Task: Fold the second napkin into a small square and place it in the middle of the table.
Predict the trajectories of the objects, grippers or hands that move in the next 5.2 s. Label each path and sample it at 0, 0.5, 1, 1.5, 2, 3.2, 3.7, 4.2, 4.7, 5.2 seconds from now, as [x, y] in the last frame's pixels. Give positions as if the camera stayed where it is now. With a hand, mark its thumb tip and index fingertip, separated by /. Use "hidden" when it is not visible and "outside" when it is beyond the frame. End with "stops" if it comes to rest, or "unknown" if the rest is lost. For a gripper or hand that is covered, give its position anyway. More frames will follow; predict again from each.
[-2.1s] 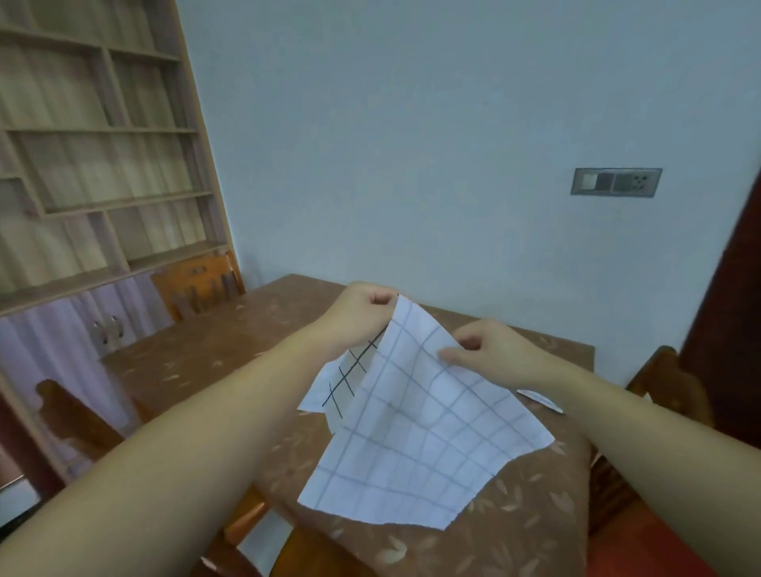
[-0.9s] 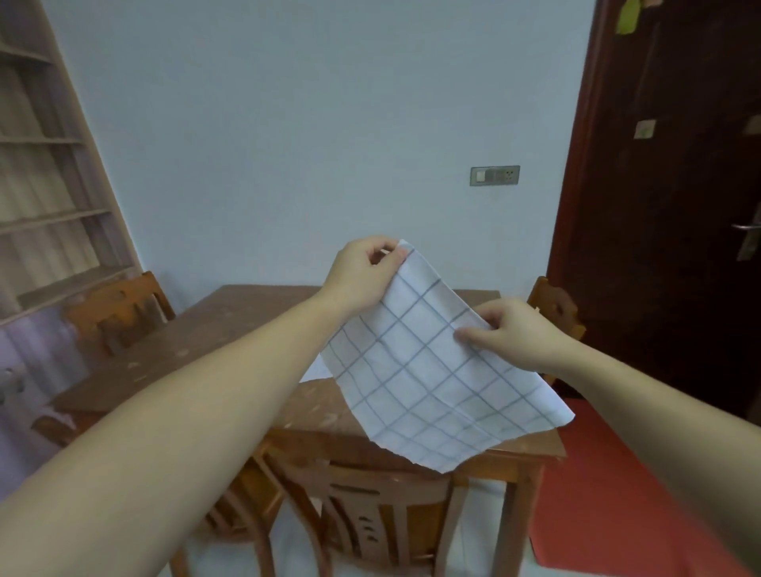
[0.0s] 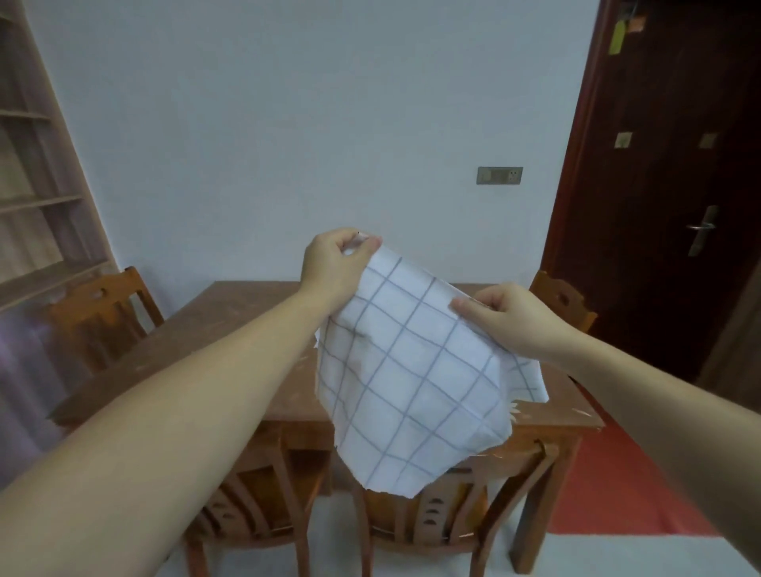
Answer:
white checked napkin: [414, 366] [436, 375] [483, 370] [466, 368] [462, 342] [472, 385] [483, 353] [475, 324] [486, 321] [509, 357]
left hand: [376, 237]/[373, 252] [384, 246]/[380, 247] [396, 315]/[439, 344] [411, 317]/[393, 310] [388, 300]/[387, 280] [478, 294]/[458, 321] [465, 268]/[453, 300] [437, 264]/[423, 299] [443, 301]/[440, 308] [414, 320]/[432, 326]
right hand: [451, 299]/[497, 323] [437, 306]/[438, 317] [506, 276]/[501, 289] [526, 307]/[543, 290] [540, 292]/[535, 270] [497, 271]/[528, 305] [513, 246]/[556, 284] [513, 261]/[492, 269] [507, 314]/[500, 313] [553, 320]/[544, 326]

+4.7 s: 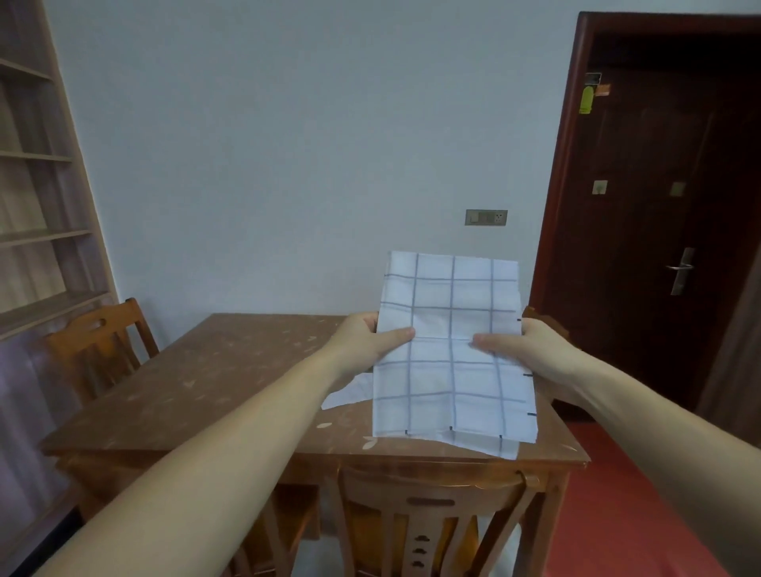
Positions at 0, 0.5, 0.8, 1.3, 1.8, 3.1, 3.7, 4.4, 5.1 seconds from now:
white checked napkin: [453, 349] [472, 381] [466, 385] [444, 404] [446, 391] [468, 393] [446, 367] [471, 343] [485, 367]
left hand: [415, 330]/[413, 337] [389, 347]/[403, 351] [390, 341]/[411, 343] [439, 331]/[454, 307] [440, 324]/[433, 329] [462, 292]/[439, 328] [447, 273]/[415, 303] [460, 338]/[457, 354] [429, 336]/[451, 345]
right hand: [471, 342]/[466, 342] [513, 348]/[502, 352] [519, 347]/[498, 356] [444, 358]/[467, 381] [461, 318]/[450, 330] [476, 307]/[494, 349] [481, 334]/[490, 378] [495, 330]/[483, 343] [524, 345]/[516, 351]

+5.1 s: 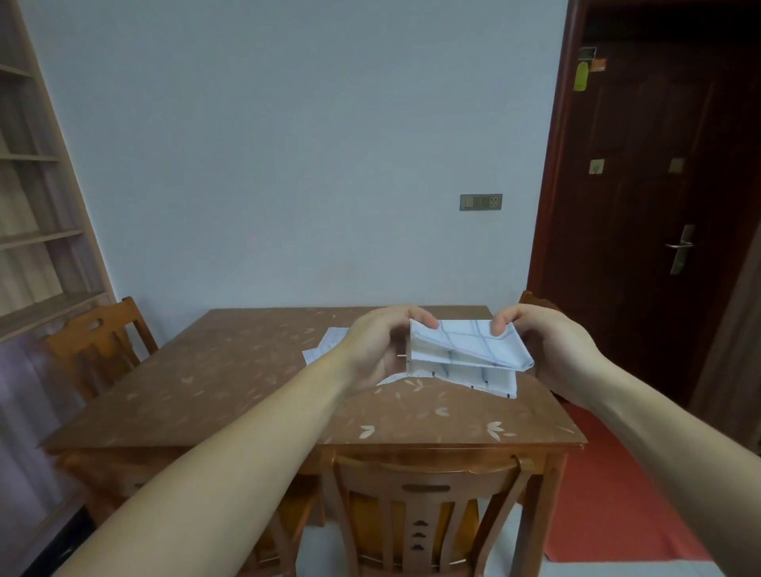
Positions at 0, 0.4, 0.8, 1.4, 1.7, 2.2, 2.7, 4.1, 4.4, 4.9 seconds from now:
white checked napkin: [467, 353] [450, 354] [455, 366] [450, 340] [457, 380] [463, 335] [458, 387] [415, 418] stops
left hand: [411, 324]/[431, 333] [420, 310]/[424, 295] [442, 295]/[421, 333] [413, 281]/[397, 317] [447, 334]/[434, 356] [438, 324]/[430, 349] [448, 400]/[437, 428] [399, 419]/[393, 425] [398, 420]/[391, 423] [406, 424]/[401, 429]
right hand: [507, 330]/[498, 337] [473, 338]/[470, 322] [463, 307]/[458, 329] [459, 310]/[456, 331] [447, 337]/[456, 352] [483, 303]/[482, 330] [475, 408]/[484, 432] [424, 420]/[431, 434] [426, 423]/[432, 435] [432, 425]/[440, 438]

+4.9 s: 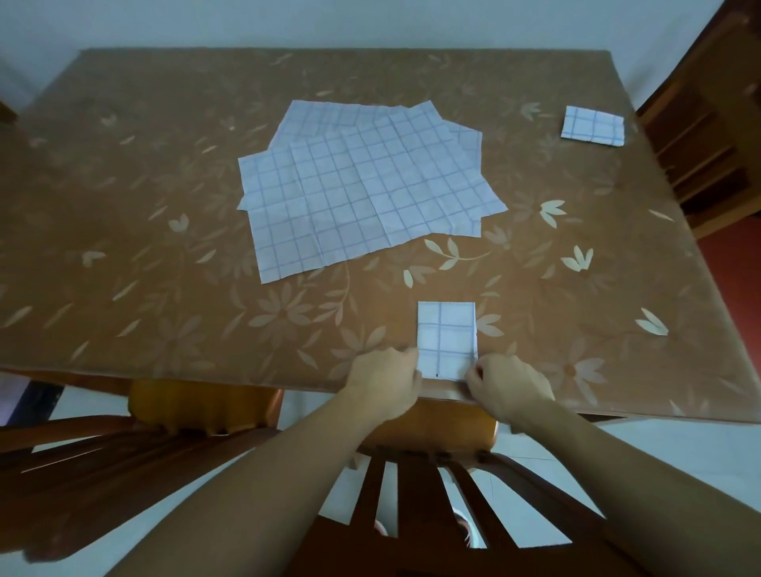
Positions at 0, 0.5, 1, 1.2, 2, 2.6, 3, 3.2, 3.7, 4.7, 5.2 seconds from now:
white checked napkin: [366, 190] [366, 190] [366, 190] [366, 190] [354, 196] [327, 215] [295, 226] [270, 228] [78, 158] hidden hidden
left hand: [418, 363]/[408, 369] [320, 314]/[308, 328] [171, 239]/[187, 216] [200, 204]/[221, 170] [352, 192]/[372, 167] [324, 194]/[322, 191] [283, 185]/[281, 185] [254, 159]/[255, 164] [37, 52]/[68, 55] unknown
right hand: [469, 363]/[480, 390] [449, 340]/[468, 362] [309, 257]/[322, 266] [302, 244]/[329, 224] [357, 207]/[398, 189] [359, 215]/[360, 215] [333, 197]/[343, 207] [328, 184]/[333, 196] [69, 83]/[113, 119] unknown

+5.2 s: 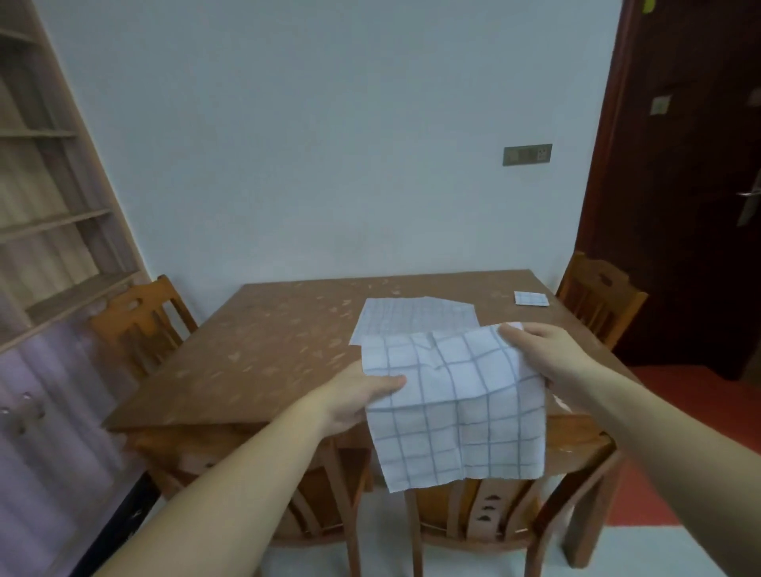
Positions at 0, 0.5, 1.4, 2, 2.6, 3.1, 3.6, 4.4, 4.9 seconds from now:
white checked napkin: [458, 404] [452, 414] [421, 348] [451, 395] [482, 404] [478, 390] [468, 389] [493, 423] [505, 429]
left hand: [407, 378]/[415, 363] [458, 276]/[437, 263] [395, 234]/[370, 257] [399, 283]/[377, 281] [437, 339]/[397, 314] [417, 343]/[420, 324] [397, 339]/[400, 343] [445, 365]/[417, 394] [458, 353]/[449, 369]
right hand: [495, 326]/[490, 343] [469, 331]/[445, 332] [522, 385]/[540, 409] [487, 331]/[483, 350] [537, 332]/[530, 341] [538, 342]/[538, 320] [541, 325]/[536, 319] [509, 309]/[505, 324] [500, 301]/[502, 321]

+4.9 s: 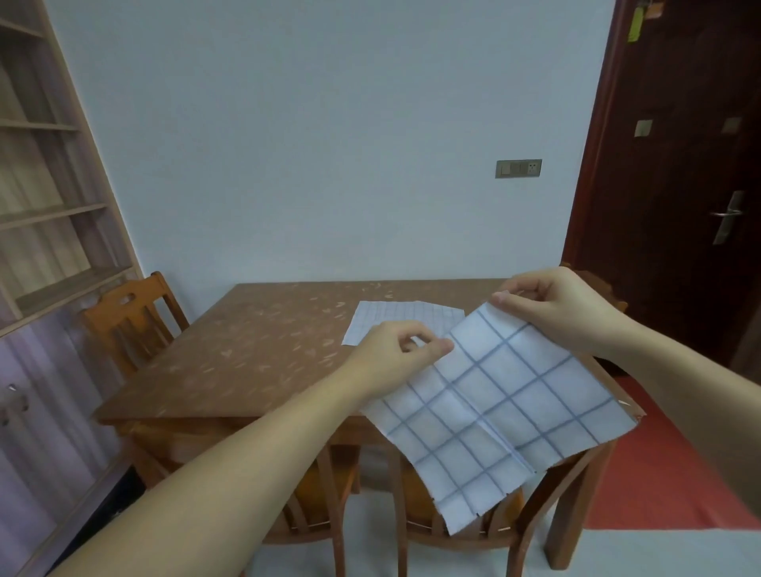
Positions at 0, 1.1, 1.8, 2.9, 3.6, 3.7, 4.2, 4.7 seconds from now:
white checked napkin: [490, 407] [464, 383] [444, 360] [470, 337] [483, 346] [487, 347] [483, 371] [451, 375]
left hand: [450, 339]/[441, 355] [480, 306]/[440, 334] [418, 276]/[388, 308] [422, 324]/[424, 319] [417, 346]/[429, 331] [417, 344]/[431, 332] [412, 334]/[421, 333] [424, 312]/[428, 313]
right hand: [488, 293]/[490, 311] [466, 278]/[472, 289] [492, 289]/[470, 316] [498, 345]/[487, 338] [521, 334]/[499, 327] [521, 333]/[501, 325] [534, 338]/[522, 348] [538, 361]/[525, 368]

